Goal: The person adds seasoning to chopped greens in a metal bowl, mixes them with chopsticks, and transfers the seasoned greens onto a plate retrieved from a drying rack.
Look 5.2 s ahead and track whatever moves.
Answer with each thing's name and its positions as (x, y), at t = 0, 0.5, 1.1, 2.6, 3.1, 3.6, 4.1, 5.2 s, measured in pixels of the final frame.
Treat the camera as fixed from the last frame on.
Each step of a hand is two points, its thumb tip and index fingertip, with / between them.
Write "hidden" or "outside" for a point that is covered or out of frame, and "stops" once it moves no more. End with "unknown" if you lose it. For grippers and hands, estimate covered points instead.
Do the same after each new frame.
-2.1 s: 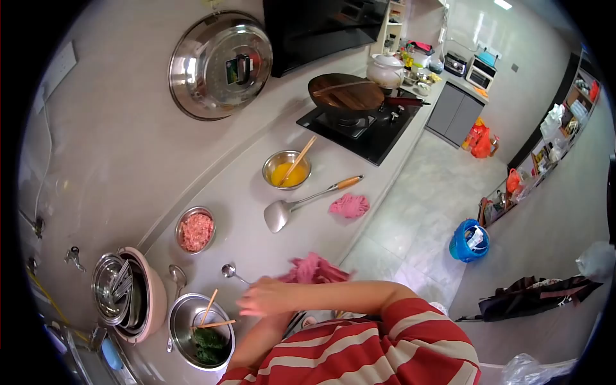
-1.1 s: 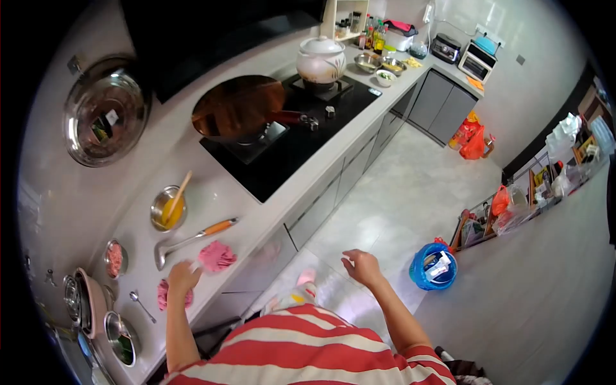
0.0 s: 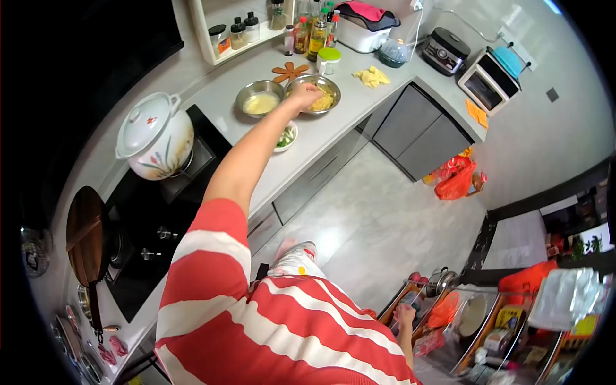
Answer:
seasoning container with green lid: (328, 61) (328, 61) (359, 51) outside outside outside hidden hidden
left hand: (324, 94)/(318, 92) (315, 71)/(313, 70) (351, 55)/(350, 58) outside outside outside unknown
right hand: (401, 303)/(399, 305) (405, 282)/(403, 286) (436, 197)/(436, 198) outside outside outside unknown

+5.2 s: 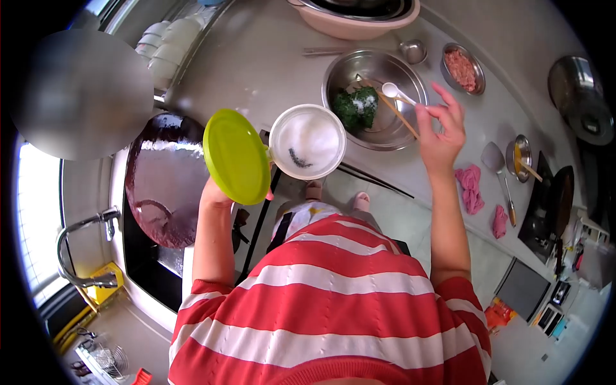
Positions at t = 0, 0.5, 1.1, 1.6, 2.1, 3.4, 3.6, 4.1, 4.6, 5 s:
seasoning container with green lid: (298, 143) (452, 232) (524, 293) (538, 297) (554, 299) (563, 259) (563, 259) (563, 259) hidden hidden
small white plastic spoon: (400, 95) (467, 243) hidden hidden hidden hidden hidden hidden hidden hidden
glass oil bottle: hidden hidden (570, 247) (570, 247) (570, 247) (570, 247) (570, 248) (573, 253) (562, 294) (544, 306)
left hand: (245, 160)/(261, 151) (425, 228)/(431, 211) (527, 282)/(521, 283) (541, 289)/(535, 288) (559, 291)/(554, 295) (565, 258)/(561, 255) (567, 268)/(566, 264) (501, 314)/(499, 314) (473, 315)/(473, 315) (484, 308)/(482, 309)
right hand: (420, 108)/(424, 110) (474, 248)/(480, 239) (511, 312)/(512, 310) (447, 326)/(444, 327) (496, 335)/(494, 335) (566, 273)/(566, 271) (572, 253)/(575, 250) (577, 255)/(578, 255) (565, 302)/(569, 292) (545, 315)/(549, 307)

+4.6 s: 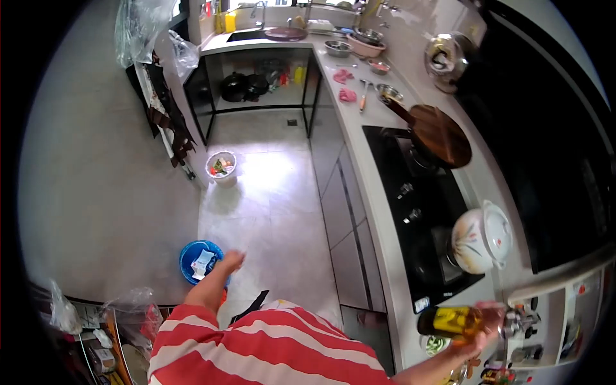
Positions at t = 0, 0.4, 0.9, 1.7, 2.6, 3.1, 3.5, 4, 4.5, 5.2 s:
glass oil bottle: (464, 321) (362, 135) (335, 75) (366, 63) (355, 43) stops
left hand: (244, 254)/(242, 260) (271, 194)/(267, 199) (208, 202)/(209, 204) (265, 65)/(264, 68) (334, 41)/(335, 43) stops
right hand: (476, 336)/(493, 303) (353, 126)/(367, 112) (331, 66)/(342, 61) (364, 55)/(370, 57) (335, 48)/(343, 46) (340, 39)/(342, 40) (338, 34)/(339, 36) (342, 40)/(343, 41) (338, 36)/(339, 37) (337, 38)/(337, 40)

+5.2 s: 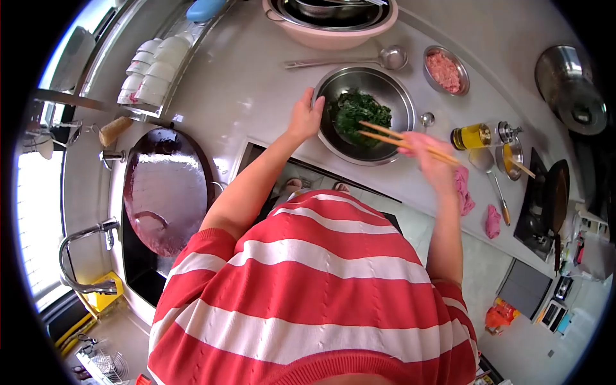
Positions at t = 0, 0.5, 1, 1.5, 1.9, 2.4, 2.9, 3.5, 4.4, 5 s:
pair of wooden chopsticks: (408, 142) (391, 123) (409, 113) (394, 125) (384, 124) (406, 114) (404, 128) (384, 125) (406, 124) (402, 136)
right hand: (412, 138)/(405, 135) (393, 115)/(386, 115) (417, 107)/(410, 105) (398, 121)/(389, 120) (389, 115)/(381, 116) (411, 108)/(404, 106) (405, 124)/(401, 120) (387, 120)/(382, 116) (407, 115)/(400, 116) (406, 125)/(399, 128)

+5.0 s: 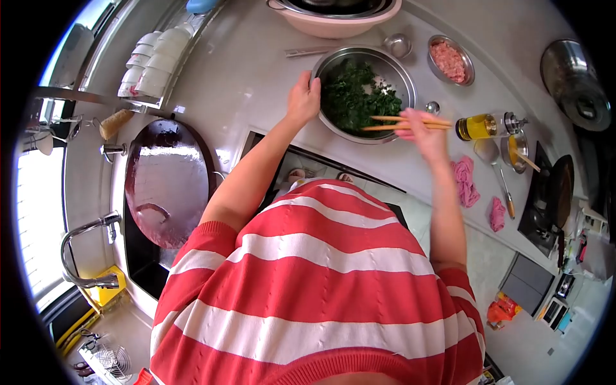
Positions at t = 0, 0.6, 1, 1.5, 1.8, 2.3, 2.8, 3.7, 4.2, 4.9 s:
pair of wooden chopsticks: (407, 123) (424, 117) (392, 106) (418, 123) (393, 123) (430, 117) (391, 97) (388, 99) (393, 118) (380, 109)
right hand: (411, 112)/(404, 115) (425, 104)/(419, 108) (397, 99)/(388, 99) (422, 114)/(414, 113) (403, 116)/(397, 115) (434, 109)/(428, 108) (391, 86)/(384, 85) (394, 95)/(387, 94) (393, 107)/(386, 110) (381, 103)/(373, 99)

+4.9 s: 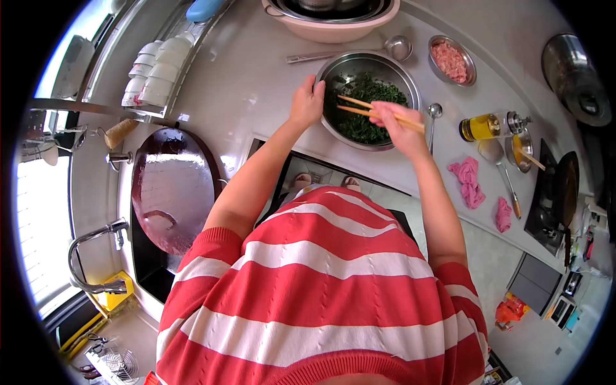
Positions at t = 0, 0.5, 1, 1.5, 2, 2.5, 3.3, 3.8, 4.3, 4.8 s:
metal bowl of chopped greens: (369, 100) (368, 101) (368, 101) (368, 101) (368, 100) (367, 100) (368, 100) (366, 98) (416, 136) (490, 240)
pair of wooden chopsticks: (381, 114) (420, 109) (405, 110) (404, 106) (410, 120) (437, 124) (398, 122) (400, 123) (445, 185) (500, 278)
left hand: (323, 82)/(317, 81) (323, 82)/(318, 80) (322, 82)/(317, 82) (323, 82)/(318, 82) (322, 82)/(316, 79) (321, 84)/(315, 81) (321, 84)/(315, 79) (325, 90)/(326, 94) (376, 119)/(376, 122) (488, 213)/(481, 211)
right hand: (382, 108)/(374, 104) (419, 102)/(414, 102) (404, 98)/(397, 101) (410, 96)/(401, 96) (408, 107)/(401, 111) (436, 114)/(432, 115) (402, 113)/(396, 113) (400, 117)/(394, 118) (445, 184)/(443, 176) (505, 276)/(500, 273)

